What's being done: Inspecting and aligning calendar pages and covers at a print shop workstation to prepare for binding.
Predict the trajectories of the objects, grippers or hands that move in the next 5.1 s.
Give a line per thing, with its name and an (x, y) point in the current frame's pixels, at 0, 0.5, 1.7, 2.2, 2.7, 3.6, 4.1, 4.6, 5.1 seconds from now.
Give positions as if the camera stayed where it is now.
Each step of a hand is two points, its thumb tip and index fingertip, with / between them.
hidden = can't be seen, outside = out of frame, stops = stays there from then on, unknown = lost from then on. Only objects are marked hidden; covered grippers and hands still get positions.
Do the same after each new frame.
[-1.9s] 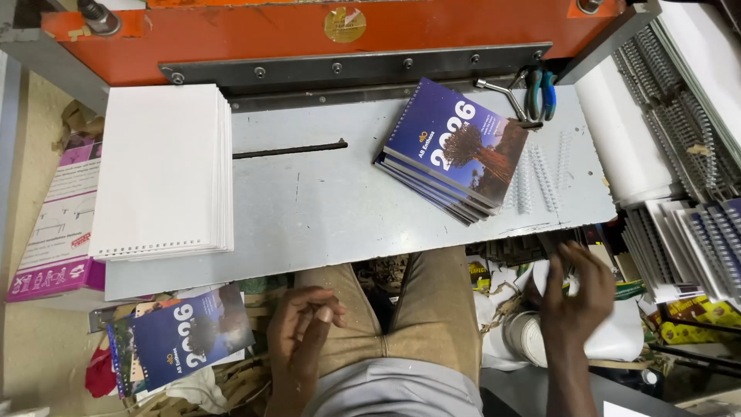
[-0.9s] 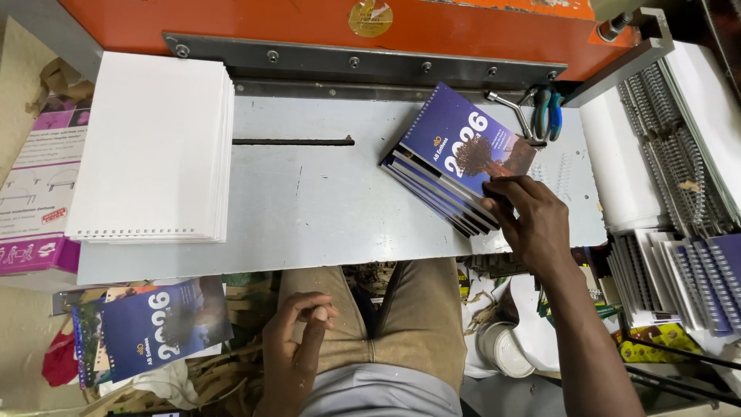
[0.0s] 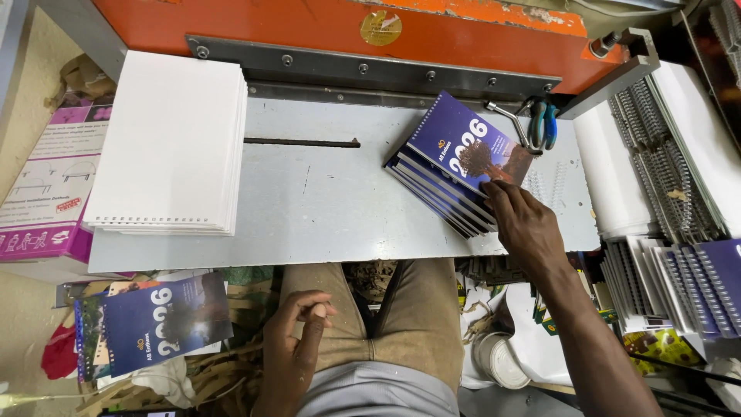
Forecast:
2026 calendar page set: (469, 145) (456, 183) (420, 216) (406, 248) (381, 217) (370, 243) (381, 284) (378, 286) (371, 288)
left hand: (321, 309)/(332, 299) (440, 235)/(440, 204) (388, 241)/(385, 237) (390, 291)/(406, 268) (339, 213)/(302, 163) (333, 232)/(326, 211) (345, 273)/(328, 236) (311, 241)/(339, 243) (302, 239)/(319, 250)
right hand: (489, 202)/(485, 183) (494, 182)/(480, 156) (450, 245)/(451, 238) (468, 234)/(451, 205) (424, 228)/(428, 223) (444, 248)/(408, 234) (441, 275)/(444, 300) (436, 285)/(426, 296) (430, 280)/(408, 284)

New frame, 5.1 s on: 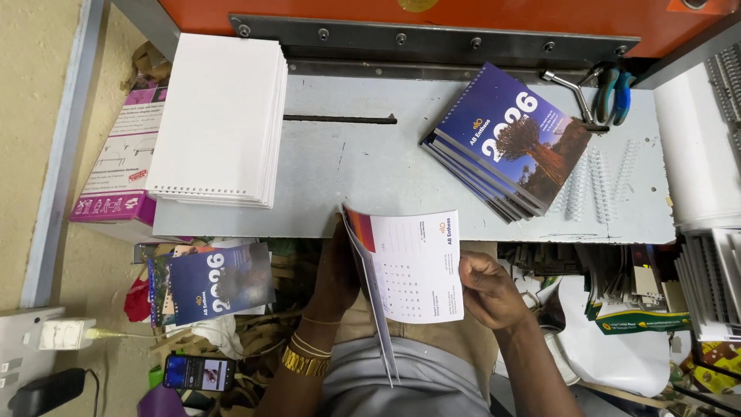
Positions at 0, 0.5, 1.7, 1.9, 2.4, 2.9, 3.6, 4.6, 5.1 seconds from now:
2026 calendar page set: (403, 269) (400, 270) (389, 267) (388, 269) (321, 295) (377, 343) (413, 216) (384, 211) (376, 207)
wire binding coil: (625, 170) (625, 170) (625, 170) (625, 170) (625, 170) (625, 170) (625, 170) (625, 170) (647, 169)
left hand: (337, 217)/(354, 228) (340, 214)/(351, 237) (331, 228)/(347, 240) (326, 229)/(347, 238) (356, 227)/(392, 233) (366, 235)/(417, 242) (388, 214)/(385, 209) (345, 263)/(346, 273) (330, 251)/(339, 259)
right hand: (463, 266)/(440, 268) (463, 267)/(440, 271) (464, 265)/(449, 269) (465, 264)/(450, 271) (460, 254)/(417, 248) (417, 324)/(394, 318) (416, 216)/(419, 212) (449, 243)/(437, 231) (644, 187)/(616, 171)

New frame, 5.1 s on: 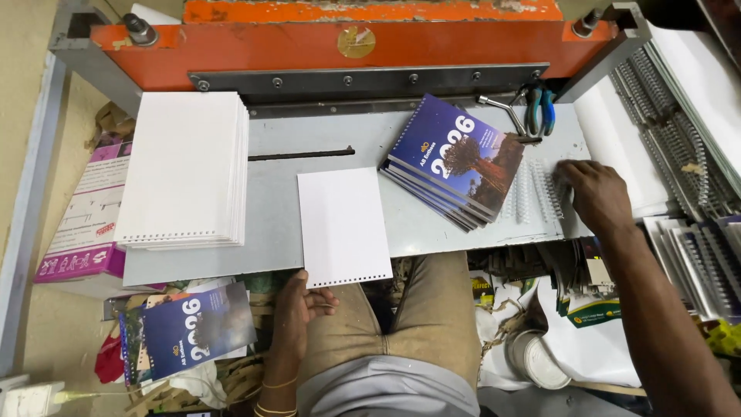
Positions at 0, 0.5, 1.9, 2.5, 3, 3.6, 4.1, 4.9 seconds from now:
wire binding coil: (575, 165) (592, 161) (347, 284) (347, 285) (347, 284) (347, 284) (355, 285) (355, 271)
white punched backing card: (179, 166) (179, 166) (179, 166) (179, 166) (177, 165) (446, 368) (426, 319) (363, 359)
left hand: (304, 274)/(315, 281) (292, 291)/(317, 291) (318, 285)/(320, 281) (315, 276)/(330, 295) (234, 242)/(208, 216) outside (322, 283)/(333, 282) (314, 261)/(318, 270)
right hand: (579, 181)/(554, 170) (592, 174)/(602, 162) (377, 283)/(380, 281) (376, 270)/(369, 280) (395, 303)/(386, 322) (420, 327)/(395, 275) (445, 264)/(444, 247) (377, 290)/(375, 296)

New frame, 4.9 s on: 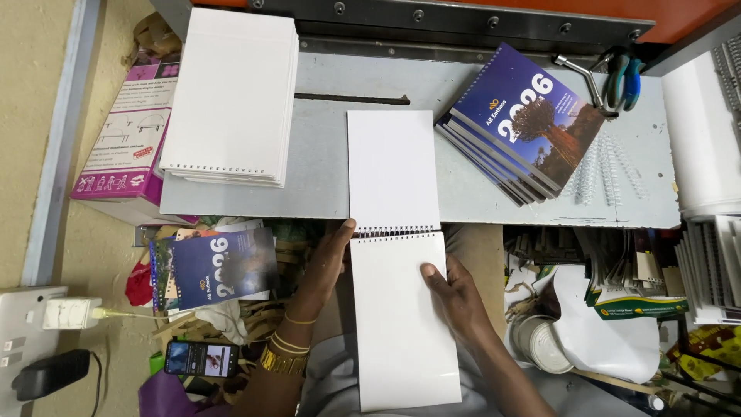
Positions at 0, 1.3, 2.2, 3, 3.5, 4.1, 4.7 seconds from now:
2026 calendar page set: (393, 170) (391, 169) (392, 172) (391, 174) (396, 174) (423, 217) (438, 252)
wire binding coil: (395, 233) (396, 232) (403, 233) (406, 234) (408, 234) (430, 246) (441, 277)
white punched backing card: (403, 322) (404, 318) (404, 318) (406, 320) (409, 317) (425, 299) (442, 315)
left hand: (358, 216)/(355, 227) (360, 221)/(340, 242) (368, 226)/(342, 251) (371, 212)/(389, 223) (356, 231)/(369, 238) (399, 263)/(364, 290) (434, 292)/(423, 291)
right hand: (424, 255)/(416, 261) (427, 263)/(426, 273) (430, 263)/(419, 247) (431, 257)/(436, 234) (431, 244)/(424, 229) (476, 259)/(466, 254) (485, 287)/(486, 262)

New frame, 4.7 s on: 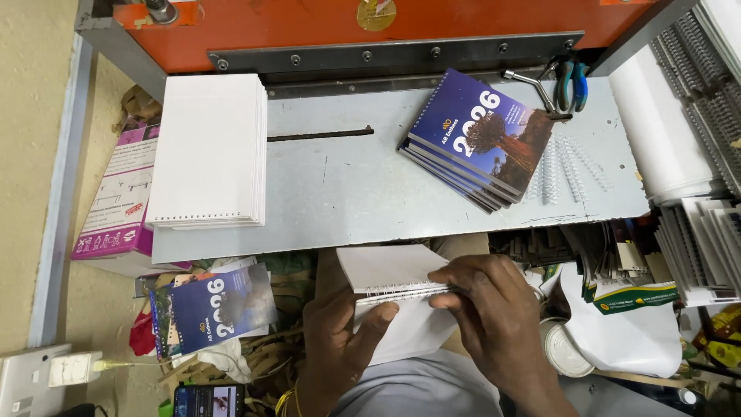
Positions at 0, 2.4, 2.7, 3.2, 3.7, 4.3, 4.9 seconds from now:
left hand: (391, 307)/(386, 307) (471, 338)/(480, 330) (451, 341)/(459, 330) (436, 322)/(439, 311) (435, 321)/(437, 310) (435, 325)/(439, 310) (432, 330)/(436, 315)

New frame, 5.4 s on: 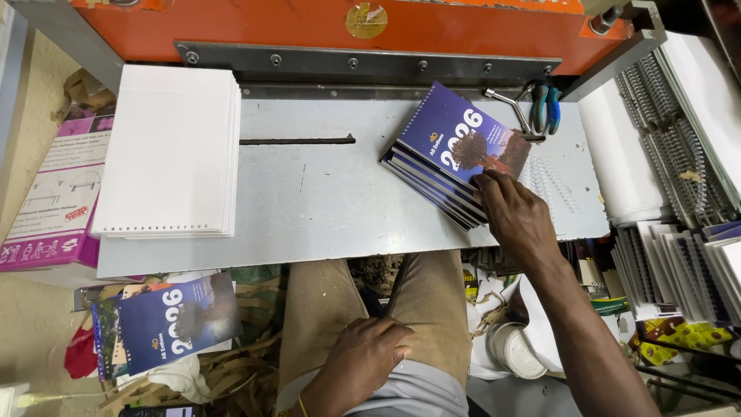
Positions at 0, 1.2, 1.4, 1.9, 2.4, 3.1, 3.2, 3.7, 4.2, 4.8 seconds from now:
2026 calendar page set: (463, 139) (384, 269) (387, 236) (367, 230) (377, 281) (375, 288) (374, 287) (373, 280) (366, 283) (350, 293)
left hand: (407, 352)/(411, 337) (361, 299)/(374, 280) (341, 273)/(296, 204) (331, 229)/(319, 207) (293, 257)/(313, 241) (317, 266)/(312, 241) (318, 271)/(314, 246) (323, 271)/(328, 247) (306, 278)/(322, 258) (308, 266)/(335, 248)
right hand: (483, 197)/(479, 175) (433, 272)/(421, 244) (440, 247)/(431, 232) (413, 236)/(406, 223) (436, 274)/(401, 278) (434, 275)/(406, 273) (435, 273)/(405, 266) (434, 265)/(406, 256) stops

